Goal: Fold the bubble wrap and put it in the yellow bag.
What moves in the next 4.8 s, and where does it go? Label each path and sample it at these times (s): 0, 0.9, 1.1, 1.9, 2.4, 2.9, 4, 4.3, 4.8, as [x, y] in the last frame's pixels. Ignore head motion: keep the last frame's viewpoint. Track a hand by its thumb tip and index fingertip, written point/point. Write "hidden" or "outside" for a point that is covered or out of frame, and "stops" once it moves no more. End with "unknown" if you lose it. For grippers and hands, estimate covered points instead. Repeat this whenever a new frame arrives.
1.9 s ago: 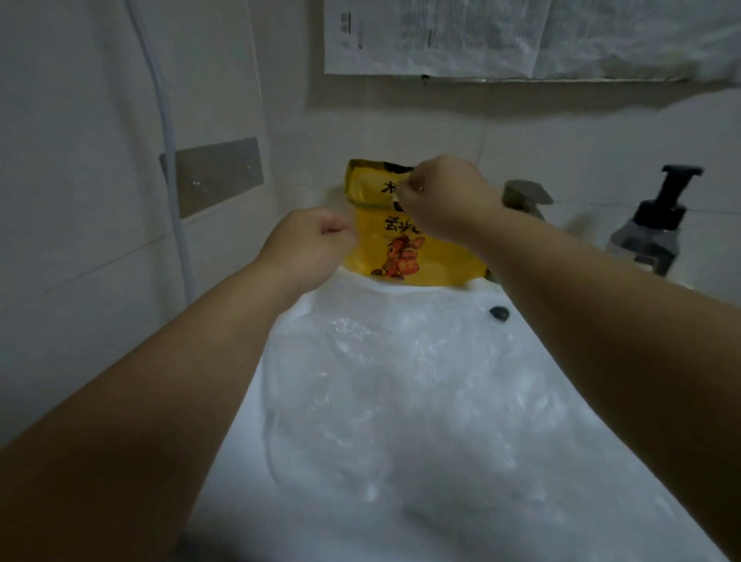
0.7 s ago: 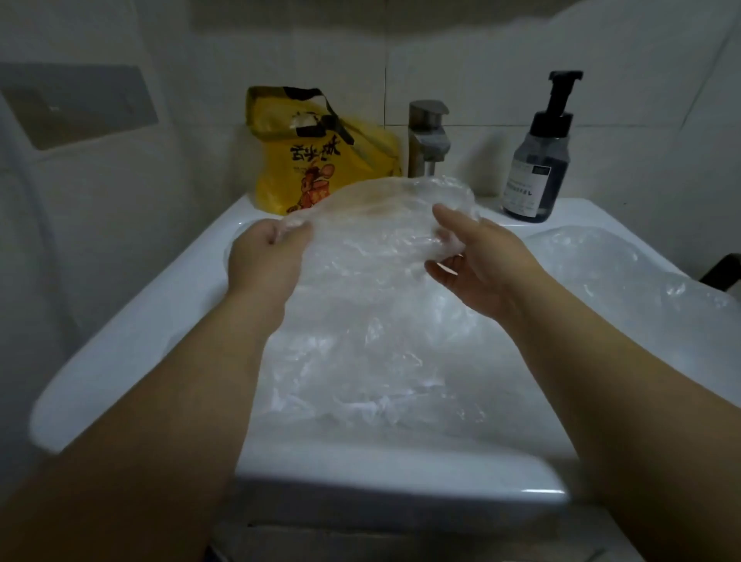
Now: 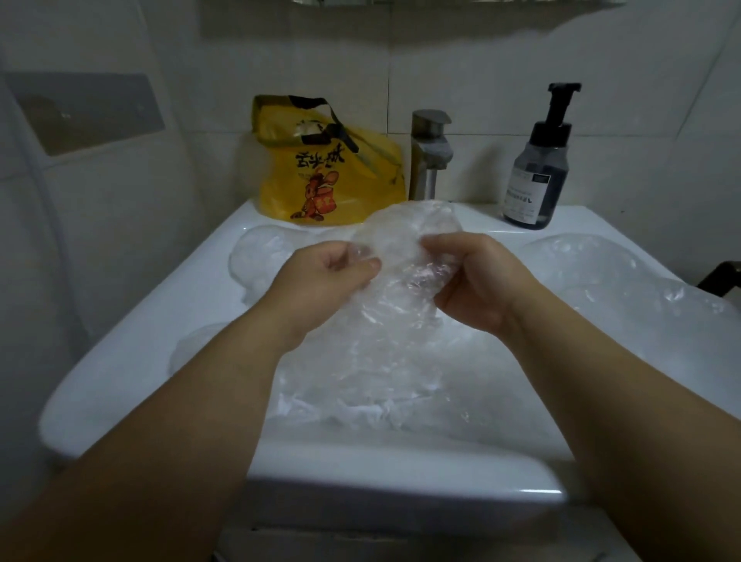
clear bubble wrap piece: [399, 267] [381, 259] [370, 270] [383, 254] [388, 271] [396, 253] [407, 206] [420, 241] [408, 286]
left hand: [377, 253]/[375, 253] [338, 238]/[343, 214] [333, 227]/[341, 209] [328, 232]/[324, 218] [335, 249]/[333, 249] [320, 232]/[293, 220] [397, 271]/[400, 264] [414, 304]/[413, 303] [407, 247]/[417, 271]
right hand: [413, 243]/[395, 231] [438, 228]/[447, 215] [414, 247]/[408, 269] [433, 245]/[424, 214] [442, 260]/[439, 244] [450, 215]/[455, 210] [450, 186]/[372, 234] [392, 233]/[366, 254] [428, 214]/[395, 235]

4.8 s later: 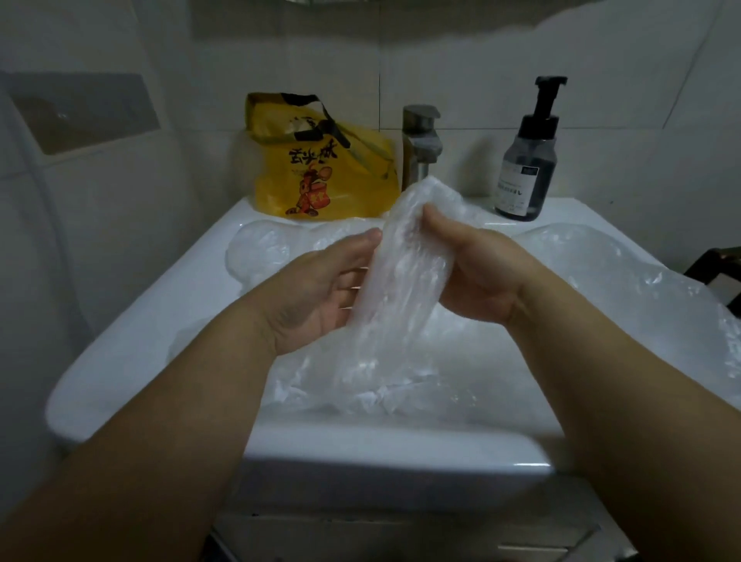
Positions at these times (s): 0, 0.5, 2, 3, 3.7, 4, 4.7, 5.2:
clear bubble wrap piece: [399, 276] [347, 296] [360, 248] [390, 264] [374, 270] [370, 263] [381, 250] [366, 247]
left hand: [395, 237]/[407, 261] [348, 266]/[374, 270] [344, 228]/[348, 218] [356, 266]/[371, 254] [367, 281]/[366, 251] [356, 263]/[359, 236] [360, 250]/[366, 248] [360, 225]/[364, 233]
right hand: [417, 205]/[386, 227] [343, 303]/[320, 240] [375, 265]/[368, 265] [402, 238]/[397, 253] [390, 288]/[394, 228] [394, 255]/[392, 229] [409, 247]/[399, 247] [403, 237]/[397, 241]

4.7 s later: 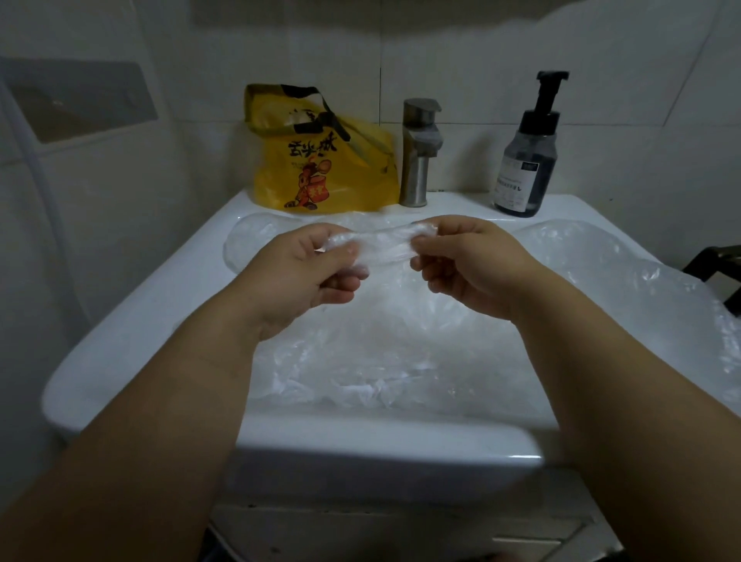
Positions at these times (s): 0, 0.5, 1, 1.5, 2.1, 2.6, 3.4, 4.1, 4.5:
yellow printed bag: [318, 154] [318, 154] [318, 154] [318, 154] [318, 154] [318, 154] [308, 143] [318, 159] [312, 167]
clear bubble wrap piece: [380, 243] [365, 240] [330, 211] [321, 239] [321, 249] [331, 238] [334, 98] hidden hidden
left hand: [359, 243]/[365, 241] [359, 218]/[364, 226] [364, 201]/[370, 212] [310, 190]/[355, 200] [280, 199]/[313, 216] [290, 188]/[317, 212] [279, 118]/[285, 101] [314, 140]/[319, 138] [289, 125]/[295, 115]
right hand: [408, 241]/[398, 241] [402, 231]/[396, 234] [366, 244]/[360, 264] [344, 262]/[341, 286] [345, 267]/[339, 293] [367, 242]/[360, 255] [364, 81]/[370, 101] [362, 130]/[361, 134] [340, 151]/[334, 155]

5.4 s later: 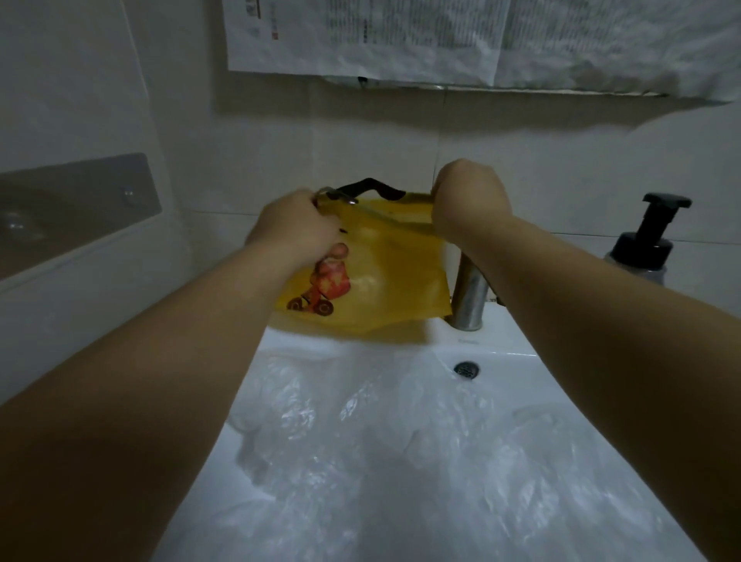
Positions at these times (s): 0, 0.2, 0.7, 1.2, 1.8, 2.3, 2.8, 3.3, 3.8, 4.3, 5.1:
yellow printed bag: [368, 264] [370, 269] [365, 278] [358, 271] [350, 267] [348, 269] [364, 286] stops
clear bubble wrap piece: hidden hidden hidden hidden hidden hidden hidden [481, 470] [454, 427] [475, 457] [494, 443]
left hand: [329, 210]/[329, 208] [350, 232]/[331, 215] [365, 290]/[286, 210] [356, 319]/[297, 223] [289, 212]/[290, 221] [292, 228]/[264, 204] [386, 443]/[376, 398] [453, 496]/[402, 420] [454, 425]/[427, 408] [467, 432]/[446, 425] [416, 415]/[421, 424]
right hand: [460, 207]/[446, 206] [426, 214]/[425, 184] [412, 275]/[407, 274] [387, 212]/[421, 235] [403, 232]/[431, 237] [388, 209]/[414, 191] [454, 456]/[468, 441] [501, 447]/[479, 443] [539, 391]/[490, 398] [497, 423]/[480, 430] [562, 403]/[536, 420]

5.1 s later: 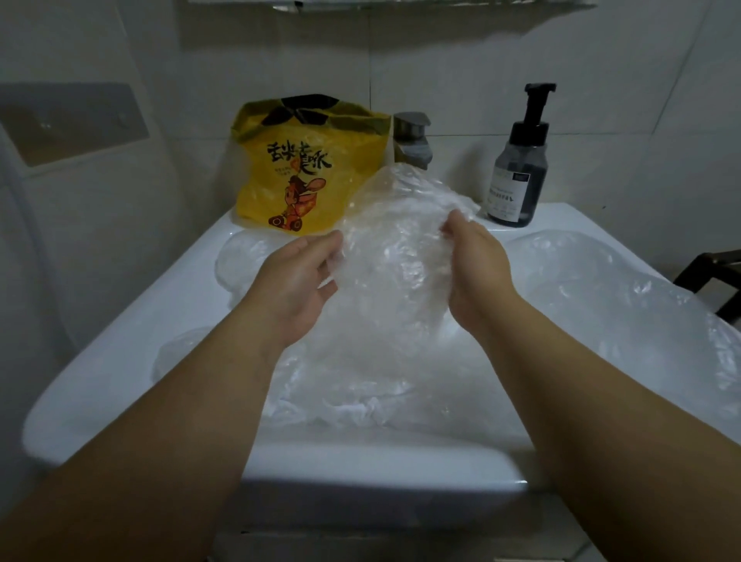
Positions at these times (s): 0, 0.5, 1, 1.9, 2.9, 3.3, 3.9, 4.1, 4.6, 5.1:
clear bubble wrap piece: [396, 249] [395, 269] [382, 279] [367, 269] [385, 278] [367, 270] [391, 220] [390, 266] [411, 278] [338, 290]
left hand: [343, 236]/[345, 239] [367, 238]/[365, 242] [335, 227]/[321, 255] [310, 249]/[305, 217] [351, 266]/[305, 221] [378, 289]/[366, 289] [379, 283]/[387, 277] [392, 309]/[393, 309] [392, 362]/[386, 362] [340, 263]/[350, 264]
right hand: [439, 217]/[423, 231] [456, 207]/[432, 233] [445, 208]/[425, 230] [416, 246]/[415, 223] [406, 241]/[415, 238] [430, 198]/[420, 246] [356, 249]/[335, 282] [357, 262]/[344, 282] [421, 213]/[396, 229] [374, 293]/[374, 199]

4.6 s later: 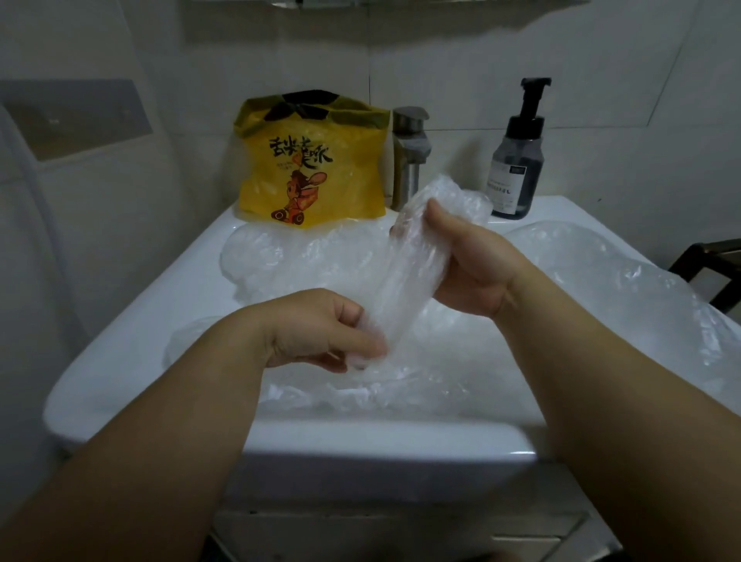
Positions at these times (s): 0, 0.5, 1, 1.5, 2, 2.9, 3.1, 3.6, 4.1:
clear bubble wrap piece: [411, 267] [340, 280] [349, 258] [374, 288] [366, 262] [376, 273] [371, 273] [367, 273] [372, 249]
left hand: [393, 347]/[387, 348] [342, 253]/[351, 255] [347, 287]/[365, 253] [355, 310]/[391, 275] [355, 268]/[362, 256] [336, 232]/[354, 262] [354, 274]/[354, 266] [343, 274]/[348, 252] [341, 251]/[343, 252]
right hand: [420, 204]/[396, 220] [375, 282]/[375, 191] [340, 257]/[345, 267] [363, 246]/[366, 264] [380, 247]/[370, 248] [390, 227]/[385, 256] [385, 273]/[381, 254] [380, 279]/[374, 260] [395, 236]/[393, 236]

